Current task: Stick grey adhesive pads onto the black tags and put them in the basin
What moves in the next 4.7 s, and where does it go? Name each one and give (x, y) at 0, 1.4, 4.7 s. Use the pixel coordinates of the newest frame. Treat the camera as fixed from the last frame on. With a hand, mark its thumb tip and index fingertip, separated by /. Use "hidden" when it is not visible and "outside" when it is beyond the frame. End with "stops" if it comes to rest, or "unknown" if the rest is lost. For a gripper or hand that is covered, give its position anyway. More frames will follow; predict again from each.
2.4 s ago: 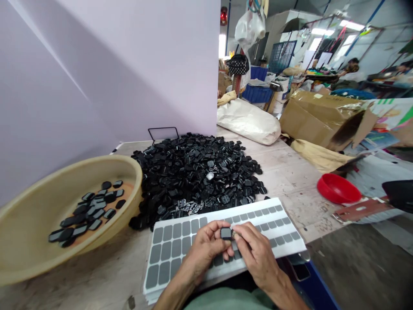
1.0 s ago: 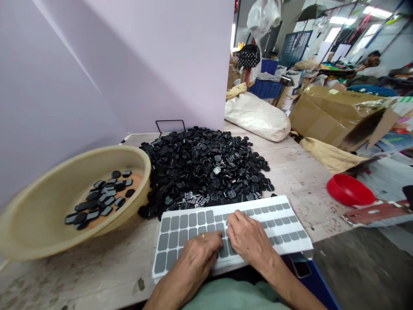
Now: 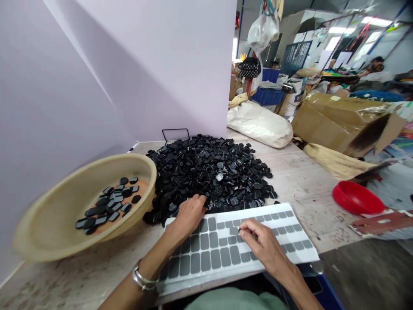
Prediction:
left hand: (204, 208)/(205, 206) (238, 245)/(236, 229) (145, 255)/(153, 228)
right hand: (244, 230)/(243, 236) (248, 238)/(240, 232) unknown

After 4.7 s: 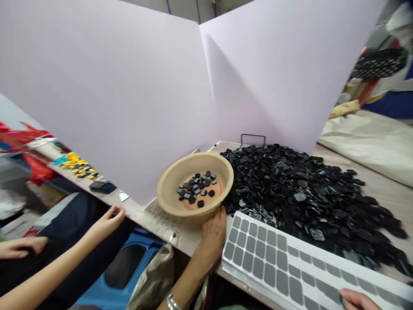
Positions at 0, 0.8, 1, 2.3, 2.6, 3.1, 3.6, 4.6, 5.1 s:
black plastic tag: hidden (220, 226) (234, 230) (303, 271) (302, 272) (305, 275) hidden hidden hidden
grey adhesive pad: hidden hidden (319, 285) (304, 270) (302, 272) hidden hidden hidden hidden
small metal pick tool: hidden hidden (330, 292) (318, 279) (314, 280) hidden hidden (320, 276) (320, 278)
left hand: (217, 225)/(224, 209) (224, 230)/(225, 221) (245, 236)/(242, 227) (316, 289)/(311, 272) (317, 290)/(313, 274) (310, 270)/(307, 276) (294, 287)/(299, 294) (223, 193)/(221, 179) (226, 216)/(233, 209)

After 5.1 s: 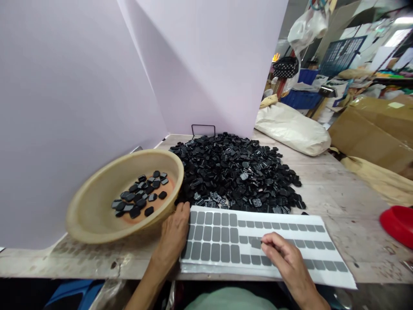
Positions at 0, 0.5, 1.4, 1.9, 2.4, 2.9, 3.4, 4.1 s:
grey adhesive pad: (256, 243) (256, 244) (256, 245) (251, 238) (249, 238) (251, 241) hidden hidden
left hand: (182, 217)/(190, 207) (245, 238)/(252, 233) (255, 245)/(252, 232) (256, 248)/(253, 233) (254, 250)/(253, 234) (252, 235)/(252, 235) (255, 239)/(251, 238) (229, 253)/(237, 258)
right hand: (264, 243)/(261, 248) (256, 260)/(242, 233) (268, 248)/(256, 230) (267, 245)/(255, 237) (265, 245)/(253, 238) (264, 246)/(252, 239) (263, 248)/(251, 242) (247, 231)/(245, 236)

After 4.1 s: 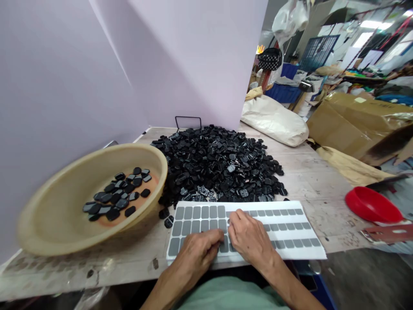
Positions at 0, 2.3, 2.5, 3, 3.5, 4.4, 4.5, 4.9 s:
grey adhesive pad: hidden hidden (225, 271) (230, 233) (226, 232) stops
small metal pick tool: hidden hidden (233, 264) (239, 232) (235, 232) stops
left hand: (218, 245)/(226, 249) (223, 232)/(224, 222) (230, 248)/(226, 226) (233, 242)/(230, 225) stops

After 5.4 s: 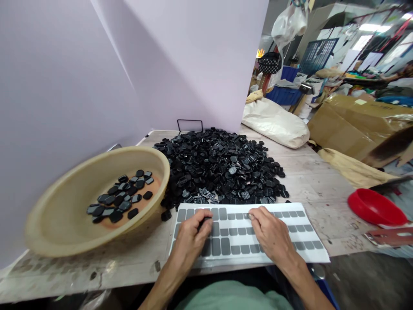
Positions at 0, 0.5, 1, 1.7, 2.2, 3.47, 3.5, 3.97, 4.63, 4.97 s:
black plastic tag: hidden hidden hidden hidden (183, 222) (227, 234) (227, 234) (225, 234) hidden hidden
grey adhesive pad: hidden hidden (230, 206) (240, 222) (232, 231) (227, 233) (227, 233) hidden hidden hidden
small metal pick tool: (249, 215) (242, 211) (236, 206) (246, 223) (238, 231) (235, 235) (235, 235) (231, 225) (226, 214) (225, 212)
left hand: (212, 221)/(215, 220) (222, 236)/(231, 239) (210, 229)/(217, 232) (165, 226)/(173, 219) (190, 224)/(189, 217) (235, 241)/(230, 227) (235, 241)/(230, 227) (228, 232)/(228, 234) (203, 229)/(208, 216) (214, 232)/(217, 223)
right hand: (253, 218)/(246, 218) (232, 211)/(231, 216) (237, 206)/(237, 213) (247, 224)/(245, 225) (242, 233)/(236, 233) (242, 238)/(232, 233) (242, 238)/(232, 233) (238, 240)/(228, 239) (232, 215)/(229, 218) (225, 212)/(223, 216)

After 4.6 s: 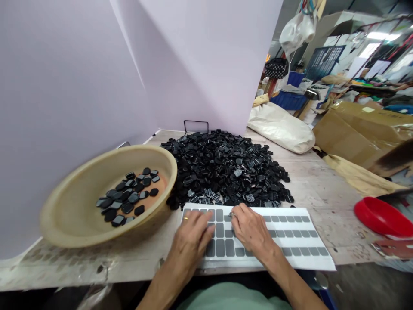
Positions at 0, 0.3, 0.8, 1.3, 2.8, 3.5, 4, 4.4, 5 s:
grey adhesive pad: hidden hidden (222, 211) (236, 230) (234, 235) (231, 237) hidden hidden hidden
small metal pick tool: (231, 214) (230, 212) (229, 209) (242, 228) (243, 235) (239, 238) (245, 234) (250, 230) (238, 242)
left hand: (209, 228)/(214, 215) (219, 231)/(221, 224) (212, 230)/(217, 225) (178, 216)/(182, 213) (238, 249)/(231, 233) (241, 250)/(233, 233) (233, 233)/(232, 236) unknown
right hand: (237, 216)/(234, 219) (230, 213)/(227, 216) (230, 210)/(231, 217) (244, 228)/(244, 236) (247, 240)/(240, 231) (245, 242)/(234, 238) (242, 243)/(233, 246) (254, 230)/(245, 229) (245, 244)/(242, 248)

